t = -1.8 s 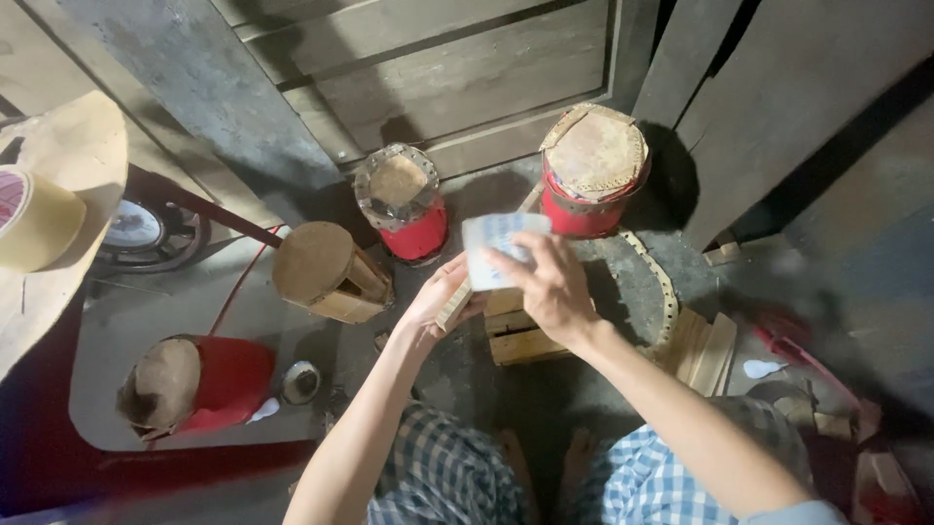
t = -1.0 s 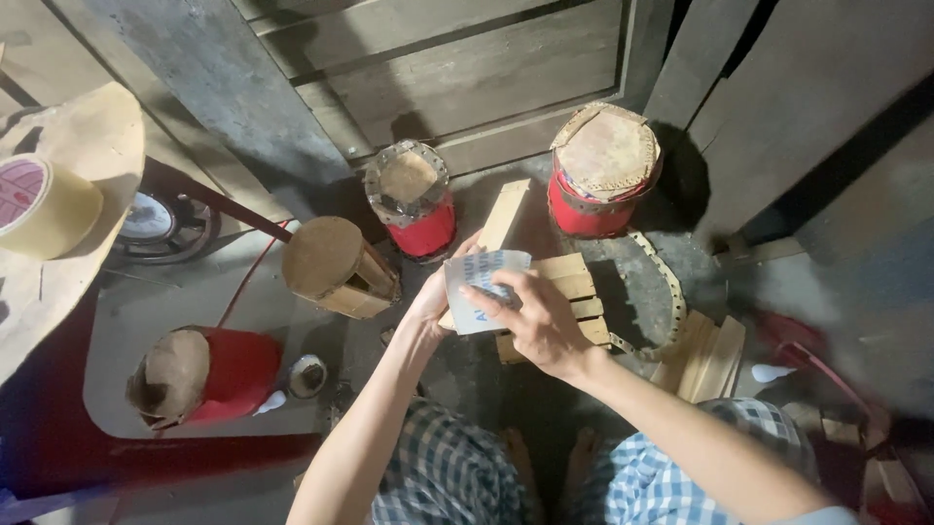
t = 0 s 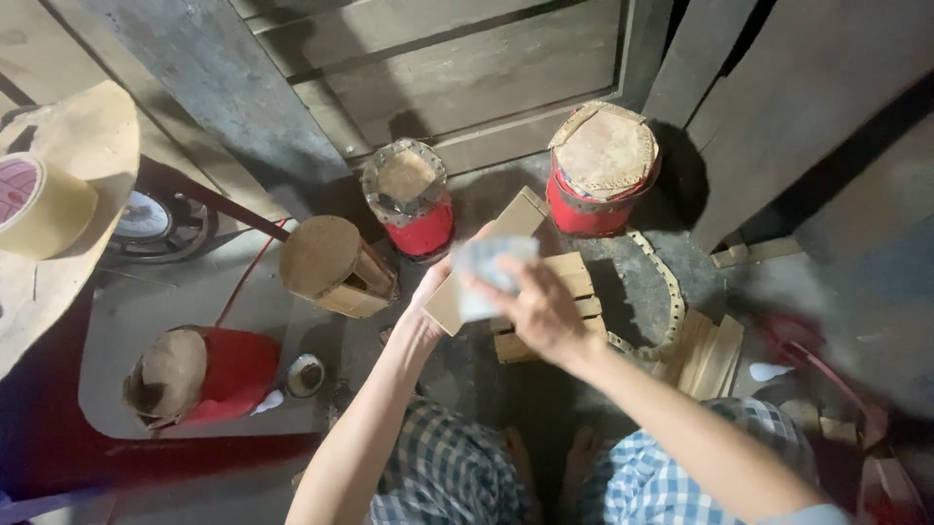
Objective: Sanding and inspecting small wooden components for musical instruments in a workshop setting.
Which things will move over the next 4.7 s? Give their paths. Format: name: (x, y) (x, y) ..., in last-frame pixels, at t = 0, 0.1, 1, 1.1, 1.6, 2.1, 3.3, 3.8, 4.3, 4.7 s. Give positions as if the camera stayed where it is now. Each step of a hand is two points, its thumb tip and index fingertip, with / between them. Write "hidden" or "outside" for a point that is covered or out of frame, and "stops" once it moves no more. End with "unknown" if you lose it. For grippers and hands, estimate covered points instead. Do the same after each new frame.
folded sandpaper with blue print: (492, 273) (529, 231) (477, 296) (509, 250) (562, 200) (570, 206) (573, 208) (534, 235) (505, 262) (520, 246)
left hand: (473, 235)/(493, 228) (476, 233)/(496, 246) (478, 237)/(498, 232) (467, 237)/(479, 248) (487, 229)/(499, 250) (480, 235)/(492, 240) (468, 231)/(487, 256) (471, 234)/(484, 257) (479, 241)/(487, 248) (476, 237)/(494, 226)
right hand: (500, 283)/(458, 278) (533, 248)/(495, 224) (488, 306)/(446, 301) (512, 269)/(483, 255) (569, 223)/(541, 198) (569, 231)/(538, 202) (565, 233)/(528, 206) (505, 261)/(483, 237) (486, 292)/(445, 280) (512, 274)/(477, 253)

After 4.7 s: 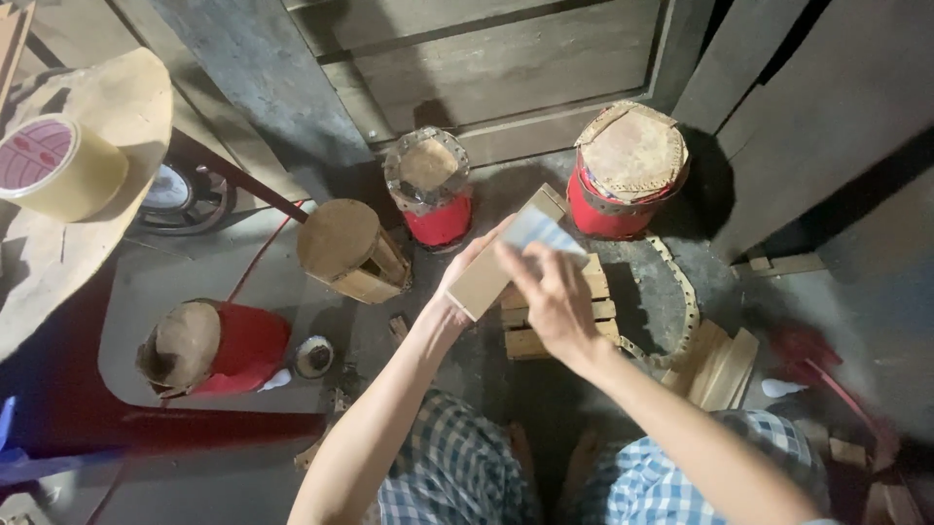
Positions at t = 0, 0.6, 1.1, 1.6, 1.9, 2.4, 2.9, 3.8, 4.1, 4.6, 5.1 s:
folded sandpaper with blue print: (539, 239) (532, 255) (596, 201) (624, 186) (588, 208) (550, 232) (549, 232) (553, 220) (509, 269) (541, 230) (612, 192)
left hand: (493, 229)/(511, 219) (489, 225)/(507, 215) (486, 226)/(509, 214) (494, 223)/(521, 237) (501, 227)/(529, 244) (496, 231)/(512, 251) (502, 229)/(516, 247) (507, 241)/(517, 252) (501, 256)/(504, 255) (505, 260)/(518, 249) (507, 250)/(521, 236)
right hand: (528, 267)/(494, 244) (508, 286)/(479, 270) (563, 213)/(571, 208) (600, 222)/(585, 179) (559, 216)/(567, 221) (536, 262)/(498, 238) (530, 266)/(503, 237) (549, 256)/(511, 230) (508, 296)/(462, 294) (531, 258)/(509, 246) (584, 209)/(580, 197)

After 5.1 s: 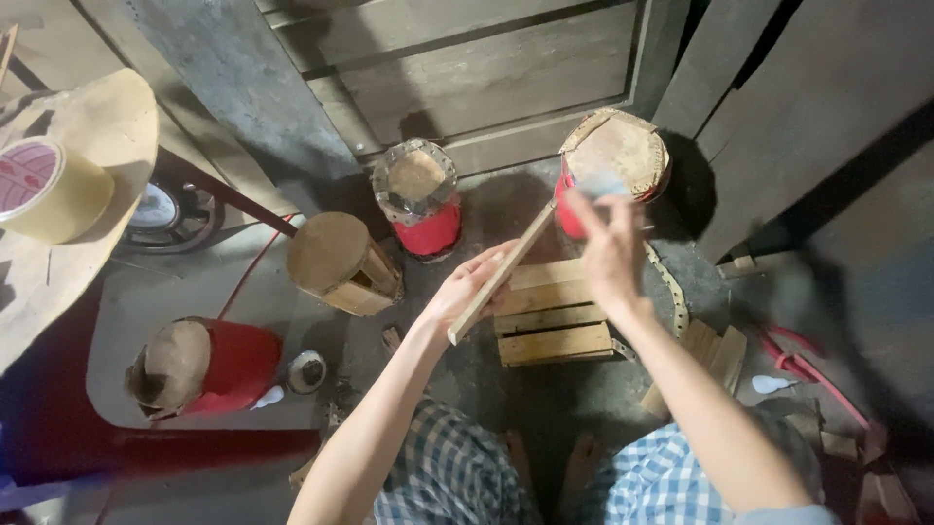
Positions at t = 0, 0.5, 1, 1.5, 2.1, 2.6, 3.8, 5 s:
folded sandpaper with blue print: (600, 197) (547, 230) (597, 189) (586, 197) (587, 205) (556, 224) (542, 229) (595, 198)
left hand: (499, 256)/(512, 242) (500, 258)/(509, 245) (497, 261)/(503, 241) (493, 236)/(512, 256) (493, 243)/(504, 265) (491, 245)/(502, 263) (497, 237)/(506, 260) (496, 240)/(505, 271)
right hand: (574, 214)/(569, 202) (540, 268)/(508, 243) (593, 228)/(566, 187) (579, 226)/(539, 205) (568, 228)/(533, 210) (539, 254)/(507, 236) (530, 259)/(494, 243) (580, 232)/(546, 204)

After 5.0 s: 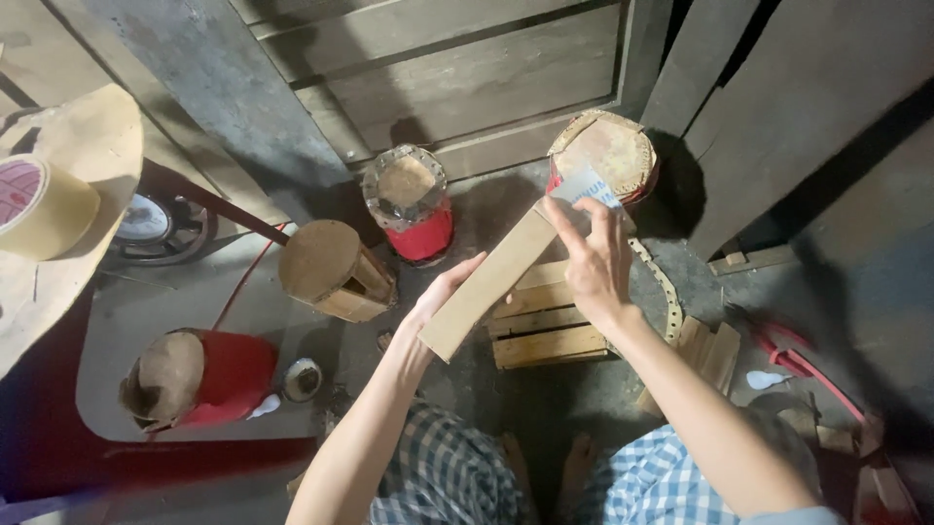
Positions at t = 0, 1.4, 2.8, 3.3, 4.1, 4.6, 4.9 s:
folded sandpaper with blue print: (587, 195) (545, 233) (514, 264) (539, 231) (605, 182) (598, 188) (570, 213)
left hand: (489, 242)/(500, 272) (474, 230)/(488, 259) (482, 242)/(496, 257) (485, 236)/(496, 265) (492, 246)/(500, 274) (484, 239)/(497, 272) (481, 238)/(494, 268)
right hand: (573, 230)/(538, 204) (526, 262)/(491, 246) (501, 296)/(465, 281) (526, 264)/(486, 251) (579, 209)/(578, 192) (584, 215)/(553, 196) (559, 241)/(524, 222)

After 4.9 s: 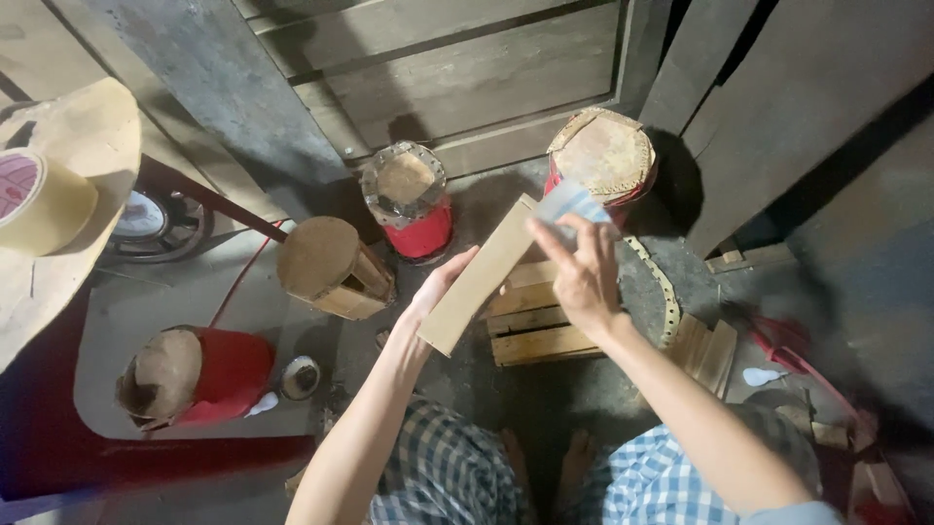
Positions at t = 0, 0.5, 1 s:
folded sandpaper with blue print: (569, 210) (518, 261) (503, 283)
right hand: (558, 238)/(524, 220) (512, 287)/(466, 285) (498, 310)/(450, 311)

